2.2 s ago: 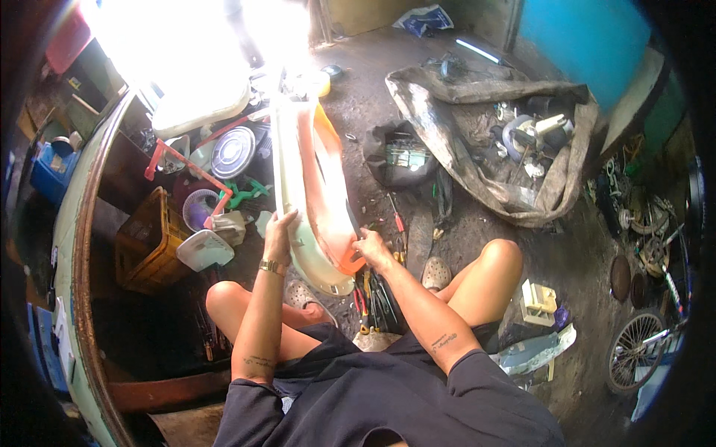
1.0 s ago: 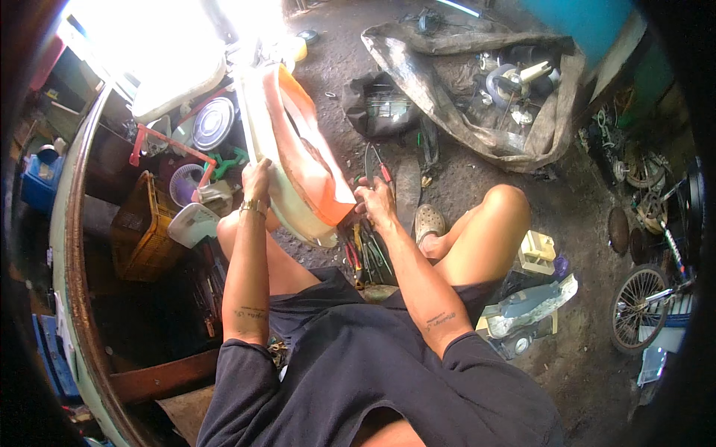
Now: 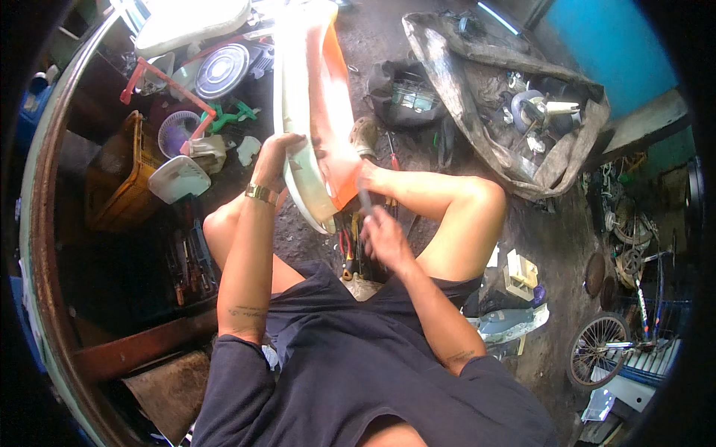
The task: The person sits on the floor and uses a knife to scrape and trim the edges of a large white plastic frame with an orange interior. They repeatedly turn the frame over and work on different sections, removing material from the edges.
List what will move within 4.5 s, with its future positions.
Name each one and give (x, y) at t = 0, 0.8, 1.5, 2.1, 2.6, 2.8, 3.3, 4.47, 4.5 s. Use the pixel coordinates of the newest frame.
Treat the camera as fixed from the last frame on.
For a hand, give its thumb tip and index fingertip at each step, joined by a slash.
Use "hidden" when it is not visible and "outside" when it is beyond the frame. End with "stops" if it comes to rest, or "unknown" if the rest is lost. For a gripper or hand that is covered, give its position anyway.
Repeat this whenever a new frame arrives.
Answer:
white and orange plastic frame: (310, 117) (336, 125) (324, 124) (300, 120) (327, 126) (332, 128) (298, 134) (289, 132) (290, 130)
black-handled knife: (366, 203) (356, 221) (344, 208) (336, 215) (352, 222) (354, 222) (328, 211) (340, 225) (340, 222)
left hand: (300, 134)/(307, 131) (319, 145)/(330, 132) (309, 144)/(322, 131) (279, 136)/(290, 135) (316, 135)/(326, 141) (321, 139)/(331, 143) (285, 142)/(296, 141) (269, 147)/(285, 145) (270, 147)/(285, 145)
right hand: (367, 216)/(364, 213) (358, 233)/(365, 234) (350, 226)/(351, 219) (341, 228)/(346, 219) (361, 241)/(368, 242) (363, 242)/(367, 241) (335, 222)/(336, 220) (349, 237)/(354, 236) (349, 238)/(354, 237)

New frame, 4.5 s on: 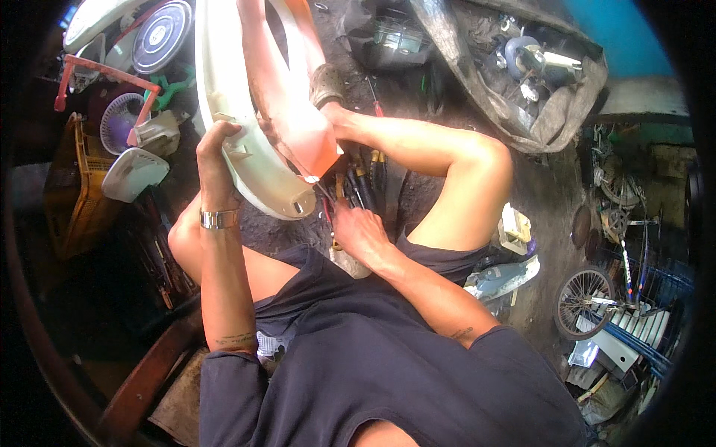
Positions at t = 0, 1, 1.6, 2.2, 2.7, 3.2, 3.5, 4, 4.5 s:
white and orange plastic frame: (255, 98) (269, 98) (256, 102) (239, 102) (271, 74) (249, 82) (230, 97) (236, 100) (245, 89)
black-handled knife: (328, 194) (336, 198) (322, 187) (292, 171) (326, 171) (308, 180) (291, 173) (294, 184) (292, 163)
left hand: (232, 128)/(251, 118) (234, 121)/(252, 113) (208, 128)/(223, 117) (196, 144)/(211, 136) (233, 131)/(248, 124) (205, 142)/(226, 140) (182, 142)/(202, 135) (189, 140)/(205, 131) (208, 128)/(219, 126)
right hand: (341, 213)/(345, 209) (351, 219)/(354, 217) (319, 200)/(321, 189) (291, 188)/(287, 180) (307, 191)/(313, 182) (297, 195)/(300, 187) (287, 195)/(286, 189) (295, 190)/(294, 180) (285, 181)/(284, 174)

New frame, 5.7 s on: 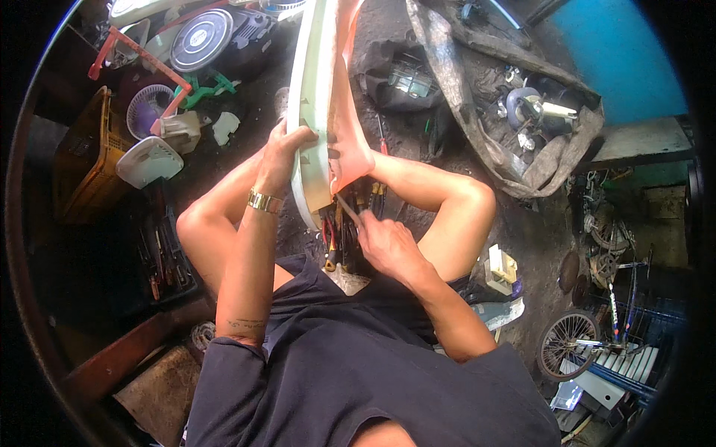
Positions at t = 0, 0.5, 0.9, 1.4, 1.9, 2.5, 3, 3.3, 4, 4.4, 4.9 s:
white and orange plastic frame: (327, 106) (331, 111) (315, 99) (321, 107) (329, 80) (336, 99) (315, 95) (312, 106) (291, 108) (275, 109) (271, 110)
black-handled knife: (350, 212) (343, 203) (344, 194) (340, 203) (361, 214) (338, 204) (332, 205) (325, 211) (309, 206) (322, 213) (320, 184)
left hand: (311, 135)/(321, 124) (325, 137)/(328, 123) (306, 129)/(313, 119) (310, 128)/(317, 117) (345, 130)/(347, 124) (322, 136)/(333, 132) (298, 130)/(316, 125) (291, 131)/(308, 128) (244, 129)/(263, 119) (230, 132)/(249, 116) (237, 131)/(260, 121)
right hand: (363, 226)/(369, 223) (349, 221)/(353, 210) (347, 211)/(354, 207) (342, 220)/(350, 216) (366, 223)/(359, 222) (336, 214)/(342, 213) (333, 216)/(340, 217) (325, 222)/(332, 222) (317, 227)/(321, 223) (318, 224)/(321, 217) (308, 190)/(310, 191)

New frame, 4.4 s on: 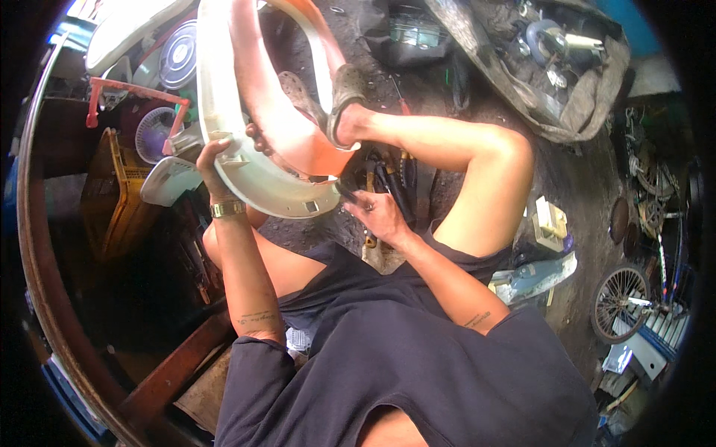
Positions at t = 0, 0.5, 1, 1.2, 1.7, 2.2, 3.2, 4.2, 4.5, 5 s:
white and orange plastic frame: (263, 103) (266, 102) (263, 83) (272, 78) (265, 88) (270, 94) (278, 93) (263, 117) (279, 122) (294, 130)
black-handled knife: (347, 193) (341, 162) (344, 167) (348, 162) (331, 165) (330, 167) (343, 163) (341, 195) (353, 196) (365, 214)
left hand: (222, 141)/(240, 117) (228, 138)/(252, 119) (236, 143)/(261, 129) (245, 138)/(268, 126) (233, 139)/(262, 129) (221, 143)/(250, 130) (241, 164)/(244, 163) (238, 180)/(238, 173) (275, 193)/(266, 183) (294, 180)/(290, 173)
right hand: (344, 206)/(347, 197) (329, 171)/(333, 171) (333, 186)/(332, 184) (335, 180)/(334, 182) (322, 174)/(323, 175) (320, 179)/(320, 182) (334, 184)/(332, 177) (350, 209)/(354, 209) (361, 215)/(363, 210) (360, 202)/(356, 206)

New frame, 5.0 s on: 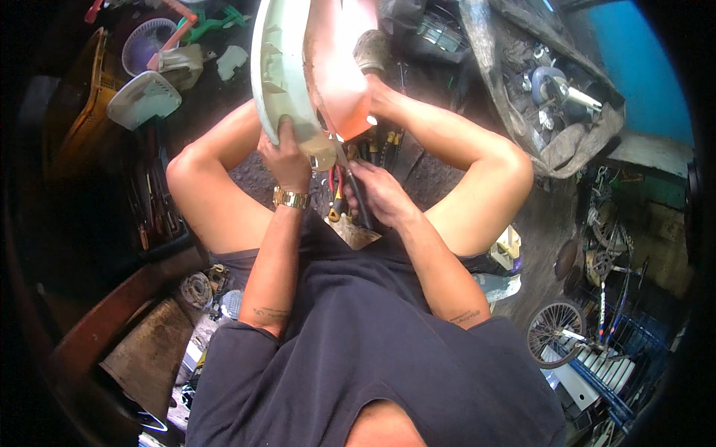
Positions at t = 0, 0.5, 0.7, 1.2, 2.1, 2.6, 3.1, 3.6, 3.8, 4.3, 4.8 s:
white and orange plastic frame: (311, 73) (314, 74) (313, 68) (299, 55) (282, 55) (271, 55) (276, 58) (295, 57) (296, 59) (304, 55) (318, 56)
black-handled knife: (351, 181) (344, 162) (346, 150) (344, 156) (341, 162) (320, 128) (325, 126) (346, 131) (360, 130) (348, 131) (358, 133)
left hand: (292, 124)/(290, 115) (292, 121)/(294, 120) (288, 122)/(289, 120) (283, 130)/(267, 126) (266, 135)/(246, 128) (262, 139)/(241, 132) (262, 141)/(246, 134) (278, 141)/(262, 132) (278, 144)/(264, 135) (284, 142)/(271, 132) (292, 137)/(285, 128)
right hand: (351, 167)/(343, 171) (351, 178)/(351, 168) (343, 172)/(347, 165) (338, 174)/(340, 167) (336, 173)/(340, 167) (306, 138)/(308, 126) (313, 147)/(313, 146) (329, 145)/(329, 146) (336, 149)/(334, 150) (326, 156)/(328, 149) (335, 145)/(335, 147)

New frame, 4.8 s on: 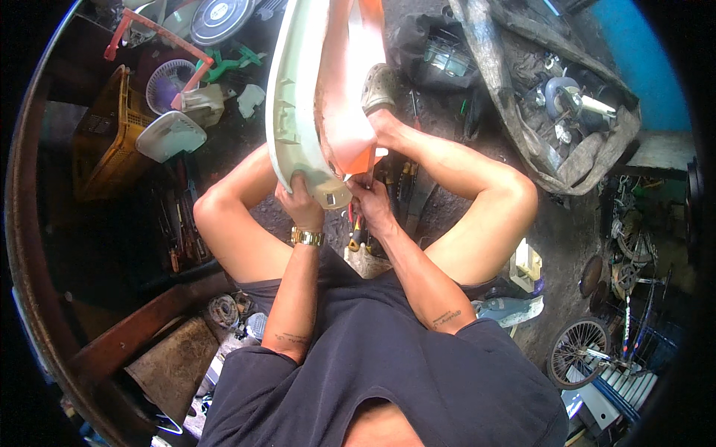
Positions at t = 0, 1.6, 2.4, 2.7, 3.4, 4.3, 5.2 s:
white and orange plastic frame: (324, 98) (307, 77) (313, 47) (285, 45) (345, 22) (364, 28) (371, 42)
black-handled knife: (369, 170) (381, 173) (411, 82) (386, 136) (464, 48) (378, 206) hidden
left hand: (307, 178)/(300, 170) (289, 166)/(283, 155) (267, 82)/(271, 77) (209, 40)/(213, 44) outside outside outside
right hand: (348, 183)/(348, 184) (375, 188)/(380, 176) (375, 88)/(380, 91) (360, 127)/(358, 133) (450, 28)/(436, 29) (387, 201)/(396, 198) (365, 13)/(362, 15)

